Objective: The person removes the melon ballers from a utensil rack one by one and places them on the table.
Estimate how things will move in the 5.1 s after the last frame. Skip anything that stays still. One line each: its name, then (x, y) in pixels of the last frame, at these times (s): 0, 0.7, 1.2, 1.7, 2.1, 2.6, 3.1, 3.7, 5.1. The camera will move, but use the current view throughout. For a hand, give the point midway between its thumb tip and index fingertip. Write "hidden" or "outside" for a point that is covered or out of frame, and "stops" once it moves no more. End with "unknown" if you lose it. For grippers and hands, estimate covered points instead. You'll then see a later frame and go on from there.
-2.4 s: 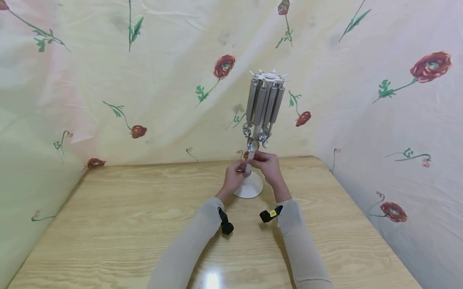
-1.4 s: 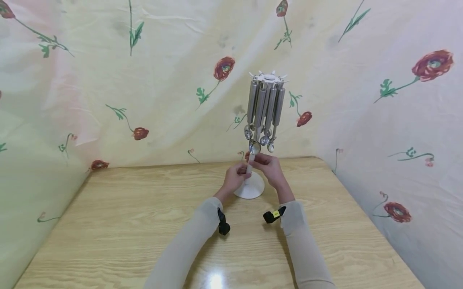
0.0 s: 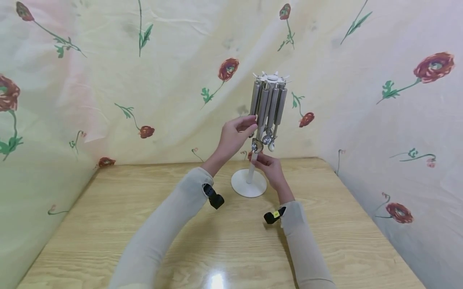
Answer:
large steel scoop: (261, 117) (263, 117) (262, 119) (263, 117) (256, 116) (218, 132) (187, 156) (167, 176) (150, 189)
left hand: (264, 122) (269, 114) (268, 114) (269, 112) (263, 111) (225, 127) (194, 149) (174, 168) (158, 181)

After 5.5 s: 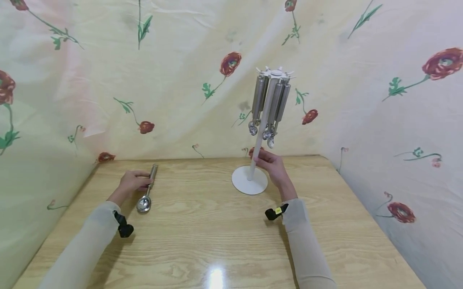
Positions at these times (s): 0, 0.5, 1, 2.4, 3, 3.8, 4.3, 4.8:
small steel melon baller: (256, 105) (256, 105) (256, 105) (256, 105) (256, 105) (258, 104) (258, 102) (246, 104)
left hand: (158, 178) (158, 179) (155, 171) (247, 106) (262, 103) (265, 106) (264, 102) (253, 104)

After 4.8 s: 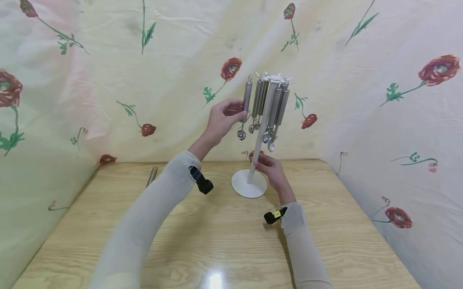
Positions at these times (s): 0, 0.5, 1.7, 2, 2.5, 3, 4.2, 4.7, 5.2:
small steel melon baller: (245, 108) (209, 127) (166, 169) (162, 173) (158, 179) (158, 182) (160, 185) stops
left hand: (252, 108) (217, 126) (174, 166) (171, 169) (167, 174) (167, 178) (169, 179) (169, 174) (186, 154)

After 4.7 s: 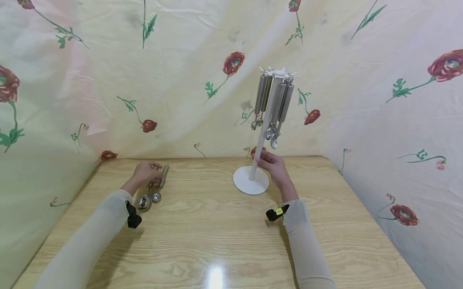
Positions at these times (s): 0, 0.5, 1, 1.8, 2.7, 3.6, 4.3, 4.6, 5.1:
small steel melon baller: (276, 110) (276, 110) (276, 110) (276, 110) (278, 113) (273, 112) (219, 124) (201, 127) (181, 151)
left hand: (171, 171) (187, 151) (231, 130) (278, 113) (285, 115) (279, 115) (227, 126) (209, 130) (189, 151)

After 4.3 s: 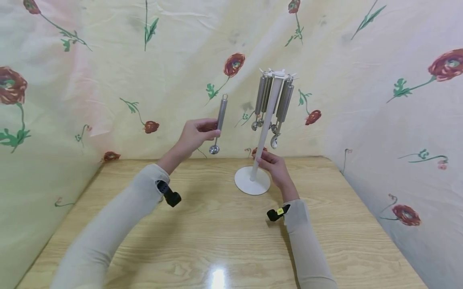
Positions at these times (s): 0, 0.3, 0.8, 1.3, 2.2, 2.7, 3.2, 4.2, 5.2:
small steel melon baller: (220, 124) (202, 128) (183, 152) (173, 168) (170, 179) (171, 181) stops
left hand: (228, 127) (210, 131) (190, 152) (181, 167) (178, 178) (179, 180) (180, 180) (179, 175) (222, 131)

